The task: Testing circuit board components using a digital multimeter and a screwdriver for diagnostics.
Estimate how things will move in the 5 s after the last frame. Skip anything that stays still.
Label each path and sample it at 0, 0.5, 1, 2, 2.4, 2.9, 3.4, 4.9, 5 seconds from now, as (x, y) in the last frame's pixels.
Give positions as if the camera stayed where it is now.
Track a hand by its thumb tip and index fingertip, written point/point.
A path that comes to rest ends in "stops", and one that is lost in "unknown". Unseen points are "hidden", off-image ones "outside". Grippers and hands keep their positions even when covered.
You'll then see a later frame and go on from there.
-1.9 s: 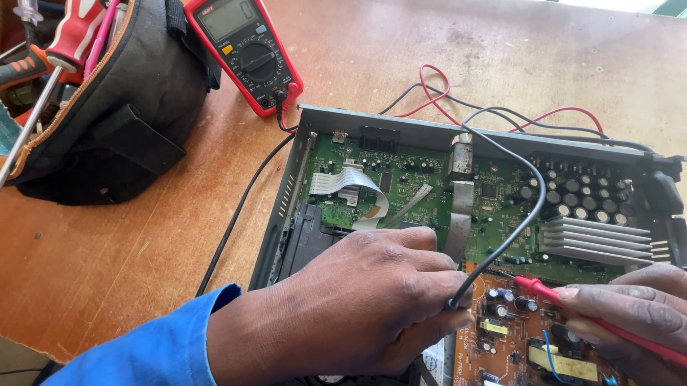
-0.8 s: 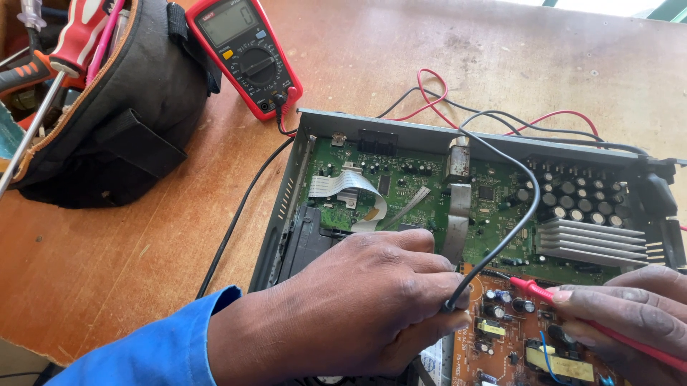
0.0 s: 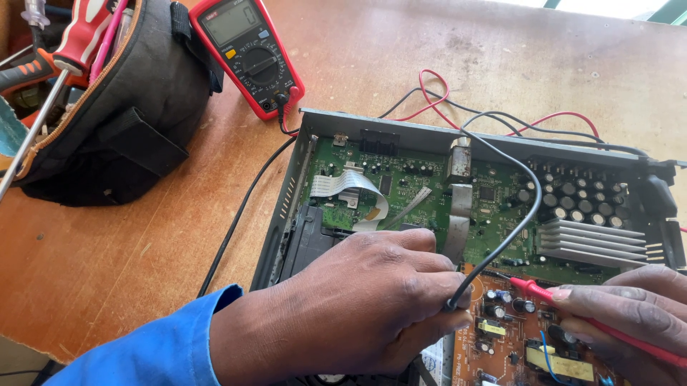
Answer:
right hand: (576, 331)/(554, 285) (575, 331)/(552, 287) (576, 330)/(555, 286) (591, 325)/(566, 286) (579, 333)/(559, 288) (584, 334)/(557, 288) (580, 336)/(552, 293) stops

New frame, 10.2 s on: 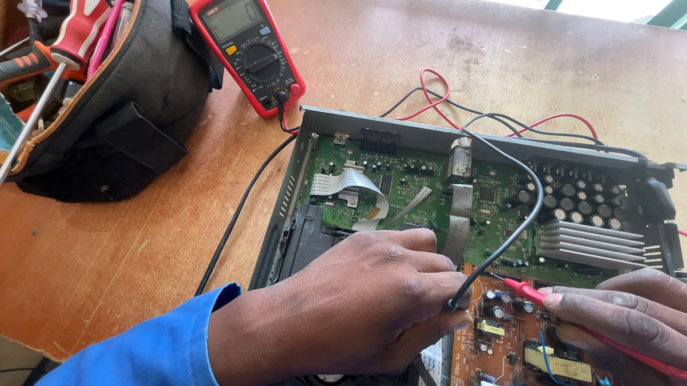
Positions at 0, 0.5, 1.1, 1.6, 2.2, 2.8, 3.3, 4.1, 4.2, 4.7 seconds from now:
red multimeter probe: (574, 322) (575, 321) (574, 320) (573, 321) (575, 314) (570, 320) (560, 311) (572, 315) (572, 317) (571, 321)

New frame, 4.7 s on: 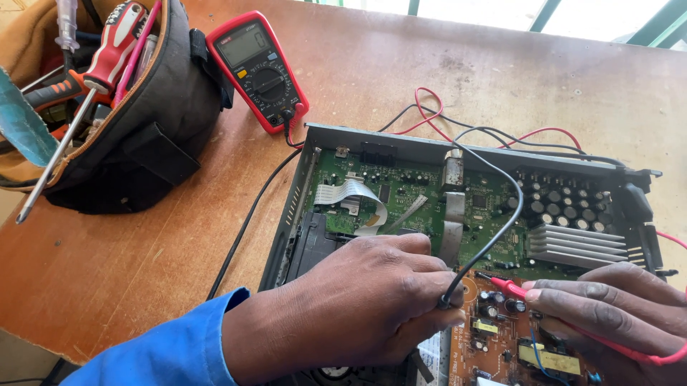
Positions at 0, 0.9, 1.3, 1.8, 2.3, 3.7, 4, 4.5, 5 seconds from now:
red multimeter probe: (558, 316) (559, 317) (559, 316) (558, 317) (558, 317) (583, 308) (620, 313) (608, 312) (608, 314)
black multimeter probe: (444, 302) (444, 302) (445, 303) (444, 303) (444, 303) (441, 305) (436, 309) stops
left hand: (464, 317)/(420, 315) (464, 319)/(420, 314) (463, 317)/(422, 312) (463, 317)/(420, 312) (463, 317)/(419, 312) (467, 312)/(443, 312) (467, 307)/(434, 306) stops
right hand: (547, 329)/(525, 290) (548, 329)/(526, 288) (549, 327)/(527, 289) (548, 330)/(527, 286) (547, 326)/(526, 285) (574, 322)/(556, 280) (579, 309)/(582, 286) (572, 307)/(566, 285) (572, 312)/(561, 282)

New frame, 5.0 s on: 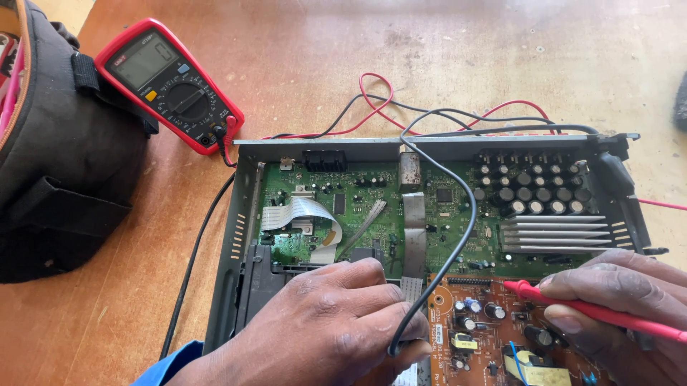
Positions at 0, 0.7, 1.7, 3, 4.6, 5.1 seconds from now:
red multimeter probe: (596, 311) (621, 292) (638, 287) outside hidden hidden
left hand: (431, 338)/(391, 341) (426, 344)/(397, 346) (425, 353)/(396, 358) (423, 353)/(411, 347) (428, 372)/(394, 363) (423, 373)/(395, 364)
right hand: (556, 313)/(542, 278) (588, 291)/(582, 265) (612, 280)/(589, 269) (676, 291)/(668, 286) unknown

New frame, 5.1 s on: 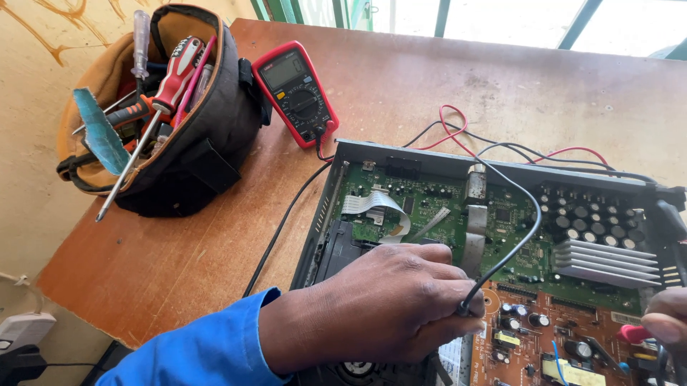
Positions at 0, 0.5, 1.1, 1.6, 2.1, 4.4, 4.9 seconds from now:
red multimeter probe: hidden (665, 324) (680, 314) (670, 313) (675, 315) (401, 149) (401, 149)
black multimeter probe: (463, 309) (463, 304) (463, 304) (465, 305) (466, 305) (322, 131) (326, 125)
clear-handled tester screwdriver: (201, 86) (201, 86) (201, 86) (201, 86) (201, 86) (201, 86) (204, 122)
left hand: (481, 327)/(455, 323) (480, 319)/(456, 317) (486, 316)/(475, 316) (487, 321)/(482, 319) (489, 319)/(480, 319) (326, 116)/(344, 156) (324, 118)/(349, 154)

